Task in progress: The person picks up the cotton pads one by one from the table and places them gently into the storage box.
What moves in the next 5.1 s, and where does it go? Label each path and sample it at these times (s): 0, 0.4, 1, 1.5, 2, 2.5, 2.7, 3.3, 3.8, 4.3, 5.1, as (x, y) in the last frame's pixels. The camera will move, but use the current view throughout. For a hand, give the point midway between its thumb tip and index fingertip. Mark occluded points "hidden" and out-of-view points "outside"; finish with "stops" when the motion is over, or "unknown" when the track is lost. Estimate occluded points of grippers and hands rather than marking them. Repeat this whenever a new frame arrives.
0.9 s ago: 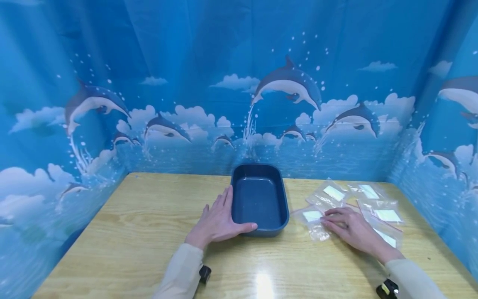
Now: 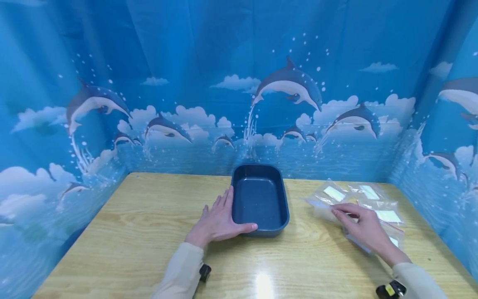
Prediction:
cotton pad in clear zip bag: (325, 209) (326, 204) (317, 195) (301, 187) (286, 182) (272, 181) (269, 180) (258, 210) stops
right hand: (332, 211) (335, 201) (324, 191) (310, 185) (295, 182) (280, 178) (276, 178) (264, 187) (282, 188) (315, 184) (333, 190)

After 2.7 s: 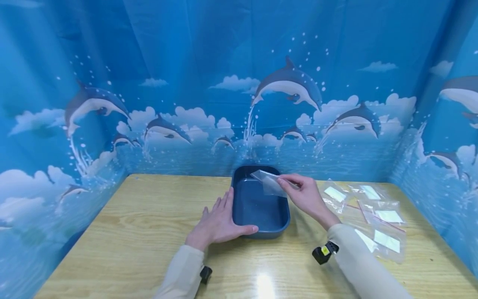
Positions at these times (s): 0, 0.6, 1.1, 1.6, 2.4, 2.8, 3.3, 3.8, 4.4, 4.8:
cotton pad in clear zip bag: (270, 181) (259, 213) stops
cotton pad in clear zip bag: (332, 197) (332, 197) (332, 197) (332, 197) (332, 197) (332, 197) (331, 201) (331, 202) (326, 199) (319, 195)
right hand: (277, 179) (265, 188) (283, 188) (315, 184) (334, 190) (332, 200) (334, 203) (335, 203) (331, 198) (325, 196)

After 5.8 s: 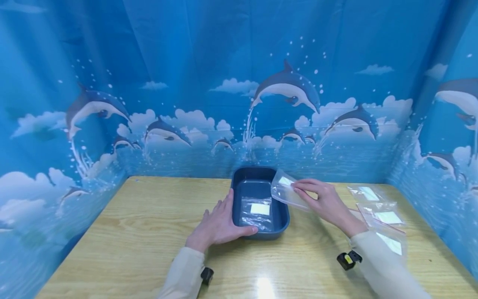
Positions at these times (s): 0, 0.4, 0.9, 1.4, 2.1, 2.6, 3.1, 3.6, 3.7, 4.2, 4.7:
cotton pad in clear zip bag: (288, 189) (274, 188) (263, 196) (260, 200) (259, 207) stops
right hand: (294, 190) (280, 189) (269, 196) (265, 200) (264, 200) (277, 197) (303, 194) (329, 198) (333, 201) (360, 208) (368, 216)

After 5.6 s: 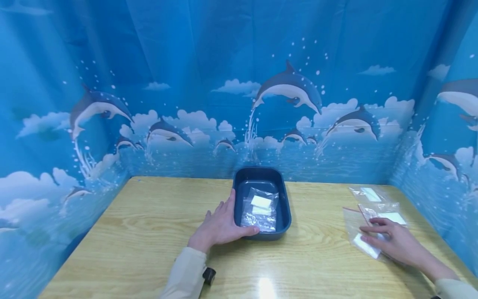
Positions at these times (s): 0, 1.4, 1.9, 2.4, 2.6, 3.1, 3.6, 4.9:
cotton pad in red-striped zip bag: (363, 237) (352, 217) (336, 206) (319, 196) (311, 193) (293, 193) (277, 191) (260, 207)
right hand: (362, 236) (353, 213) (339, 202) (322, 193) (314, 191) (297, 191) (279, 191) (259, 198)

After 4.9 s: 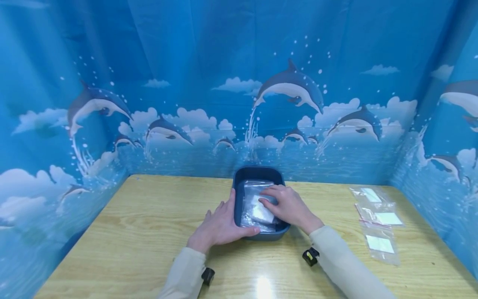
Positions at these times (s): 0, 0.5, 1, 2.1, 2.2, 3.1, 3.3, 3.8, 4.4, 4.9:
right hand: (259, 198) (266, 199) (293, 200) (352, 207) (360, 209) (386, 231) (383, 236) (382, 243) (386, 244) (381, 237)

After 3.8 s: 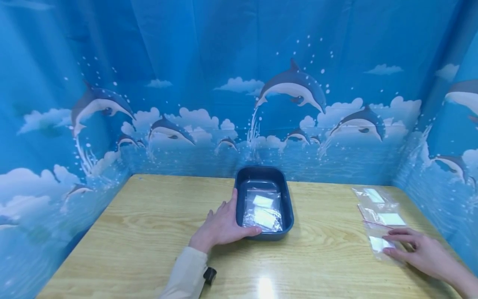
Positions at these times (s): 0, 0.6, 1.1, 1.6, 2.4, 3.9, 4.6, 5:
cotton pad in red-striped zip bag: (382, 243) (385, 245) (381, 240) (363, 226) (330, 206) (275, 198) (265, 203) (263, 211)
right hand: (385, 244) (389, 245) (384, 238) (367, 224) (333, 203) (278, 195) (269, 200) (270, 201)

